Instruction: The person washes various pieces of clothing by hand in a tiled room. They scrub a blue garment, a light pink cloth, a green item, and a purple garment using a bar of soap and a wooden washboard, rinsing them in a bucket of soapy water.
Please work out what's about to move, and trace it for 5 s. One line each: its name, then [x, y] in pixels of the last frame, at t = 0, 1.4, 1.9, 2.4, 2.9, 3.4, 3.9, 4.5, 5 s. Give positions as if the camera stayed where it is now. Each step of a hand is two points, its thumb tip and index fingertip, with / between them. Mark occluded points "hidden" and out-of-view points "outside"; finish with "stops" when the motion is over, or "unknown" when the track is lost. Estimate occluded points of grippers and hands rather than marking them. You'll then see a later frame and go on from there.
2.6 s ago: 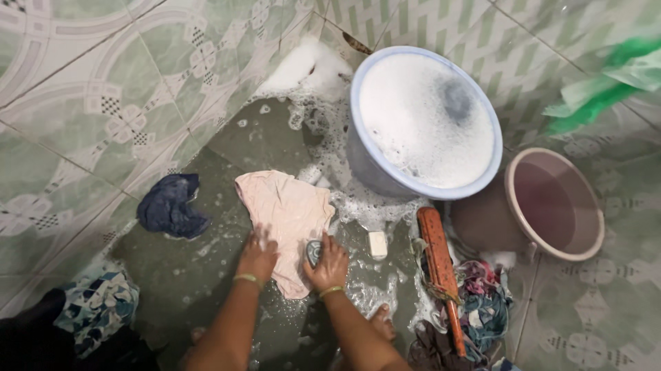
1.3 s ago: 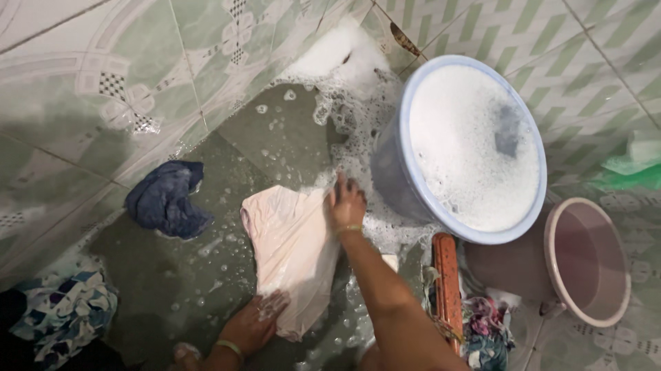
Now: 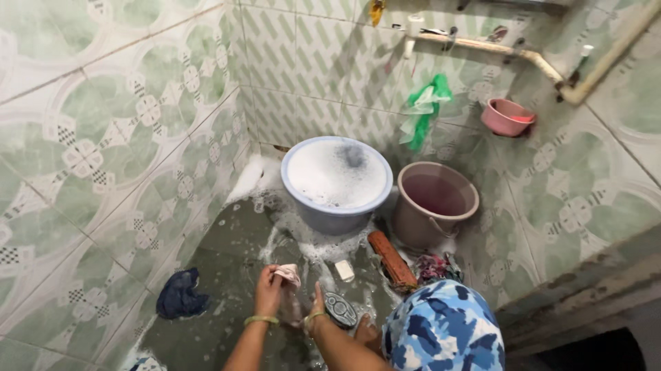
light pink cloth: [288, 278] [276, 307] [291, 290] [286, 289] [294, 289] [206, 275] [205, 282] stops
narrow multicoloured cloth strip: [400, 284] [400, 284] [400, 284] [400, 284] [400, 284] [383, 268] [385, 273] [331, 216] [276, 218]
left hand: [280, 270]/[280, 265] [270, 286]/[283, 280] [273, 291]/[286, 285] [279, 291]/[290, 286] [292, 291]/[291, 290] [225, 276]/[199, 278] [278, 281]/[270, 277] [321, 229]/[317, 211] [224, 221]/[224, 218]
right hand: [319, 277]/[306, 290] [272, 306]/[269, 286] [283, 303]/[276, 280] [277, 301]/[272, 292] [300, 263]/[297, 277] [372, 251]/[368, 244] [379, 269]/[381, 266] [322, 218]/[322, 213] [319, 229]/[321, 225]

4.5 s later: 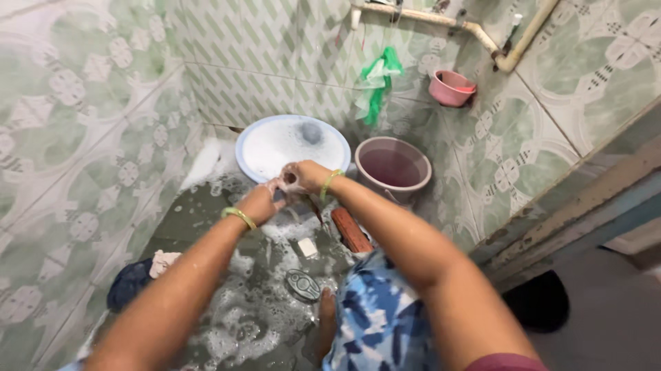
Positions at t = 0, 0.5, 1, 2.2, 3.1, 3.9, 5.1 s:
narrow multicoloured cloth strip: [297, 193] [242, 198] [219, 221] [220, 235] [254, 252] [254, 252] [257, 263]
white soap bar: [307, 247] [307, 247] [307, 247] [307, 247] [307, 247] [307, 247] [248, 245]
left hand: [285, 204]/[281, 187] [187, 201]/[188, 198] [147, 220]/[145, 213] [234, 198]/[232, 197] [218, 254]/[217, 254] [265, 298]/[253, 282] [263, 310]/[249, 293]
right hand: [285, 192]/[286, 188] [283, 204]/[286, 201] [266, 191]/[267, 192] [263, 229]/[258, 224] [288, 228]/[283, 224] [259, 231]/[257, 226] [242, 238]/[241, 237]

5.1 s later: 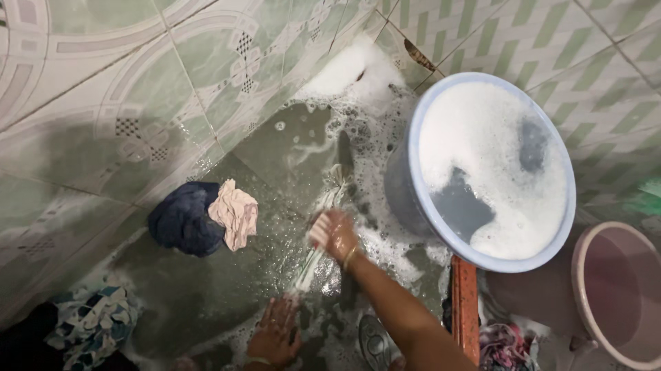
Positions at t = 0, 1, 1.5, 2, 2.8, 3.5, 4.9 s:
grey oval scrub brush: [374, 341] [374, 341] [374, 341] [374, 341] [374, 341] [374, 341] [331, 230]
narrow multicoloured cloth strip: [316, 250] [317, 239] [313, 241] [309, 257] [315, 257] [323, 257] [320, 266]
white soap bar: [320, 230] [305, 248] [293, 275] [310, 225] [320, 228] [409, 285] hidden
left hand: [299, 332]/[293, 301] [299, 334]/[293, 302] [298, 336]/[291, 305] [295, 332]/[290, 301] [296, 332]/[291, 301] [296, 329]/[287, 297] [304, 360]/[311, 332]
right hand: [319, 225]/[317, 217] [312, 235]/[312, 228] [299, 256]/[297, 244] [311, 230]/[311, 216] [312, 225]/[321, 224] [374, 295]/[396, 284] [320, 255]/[309, 236]

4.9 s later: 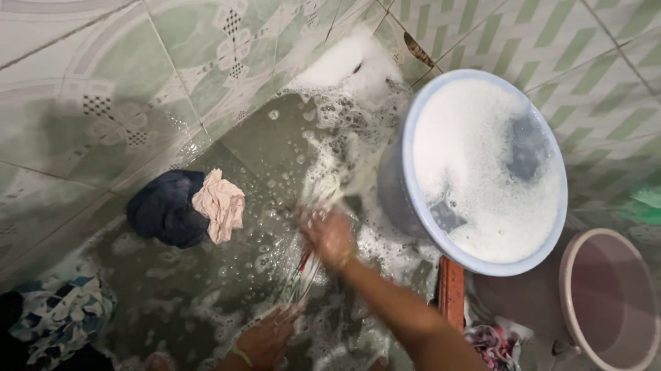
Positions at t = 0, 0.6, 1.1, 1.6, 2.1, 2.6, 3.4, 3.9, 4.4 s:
grey oval scrub brush: [321, 223] [323, 222] [340, 190] [313, 220] [362, 176] [375, 333] stops
narrow multicoloured cloth strip: [307, 258] [307, 255] [309, 247] [306, 254] [310, 240] [317, 251] [276, 304] [313, 324] [349, 310]
left hand: [284, 350]/[293, 323] [285, 343]/[295, 319] [284, 346]/[293, 321] [288, 340]/[295, 319] [293, 317]/[295, 306] [303, 284]/[306, 278] [200, 303]/[197, 290] [308, 298]/[324, 300] [329, 298]/[352, 289]
right hand: [308, 247]/[298, 228] [316, 225]/[312, 199] [321, 210]/[320, 182] [317, 202]/[305, 189] [346, 177]/[365, 155] [321, 315]/[341, 279] [341, 334]/[330, 328] [332, 322]/[336, 305] [346, 346]/[361, 306]

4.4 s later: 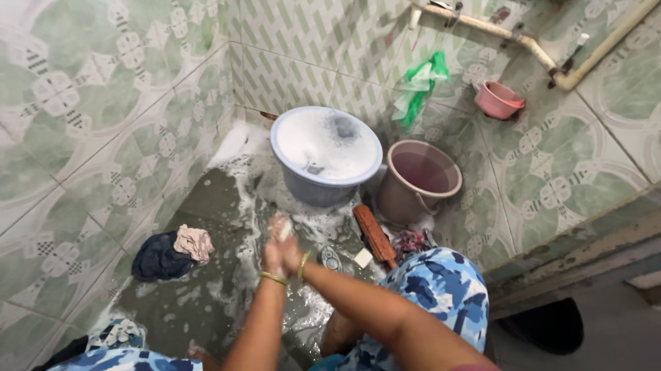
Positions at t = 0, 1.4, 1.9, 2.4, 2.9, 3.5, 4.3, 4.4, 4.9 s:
narrow multicoloured cloth strip: [283, 231] [289, 172] [275, 189] [204, 243] [177, 257] stops
dark teal underwear: [405, 247] [405, 247] [405, 247] [405, 247] [405, 247] [420, 243] [310, 214] [316, 221] [303, 249]
left hand: [271, 233]/[281, 224] [241, 229]/[249, 223] [258, 218]/[263, 212] [220, 235]/[206, 236] [244, 258]/[242, 254] [256, 252]/[256, 251] [321, 241]/[311, 228] [315, 250]/[308, 243] [282, 230]/[284, 231]
right hand: [277, 228]/[280, 216] [281, 170]/[282, 173] [272, 200]/[270, 192] [335, 219]/[330, 204] [395, 246]/[394, 243] [412, 247]/[414, 244] [339, 175]/[332, 174] [329, 185]/[321, 182] [327, 234]/[322, 218]

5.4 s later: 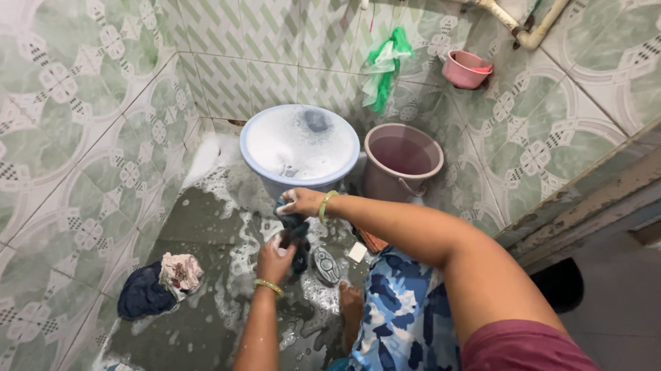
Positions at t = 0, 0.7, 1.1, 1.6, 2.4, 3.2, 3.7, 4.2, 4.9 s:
dark teal underwear: [294, 235] [287, 257] [284, 239] [243, 227] [247, 226] [251, 248] [250, 232] [253, 240] [247, 229]
left hand: [296, 242]/[288, 232] [260, 245]/[267, 239] [247, 250]/[244, 238] [203, 225]/[202, 227] [175, 221]/[171, 213] [190, 263]/[181, 252] [176, 230]/[161, 223] [177, 257]/[181, 235] [167, 245]/[162, 237]
right hand: [279, 213]/[283, 210] [307, 216]/[301, 217] [301, 201]/[291, 204] [334, 248]/[328, 226] [312, 187]/[309, 181] [321, 200]/[296, 170] [306, 181]/[319, 145] [324, 220]/[317, 205] [319, 203]/[320, 192]

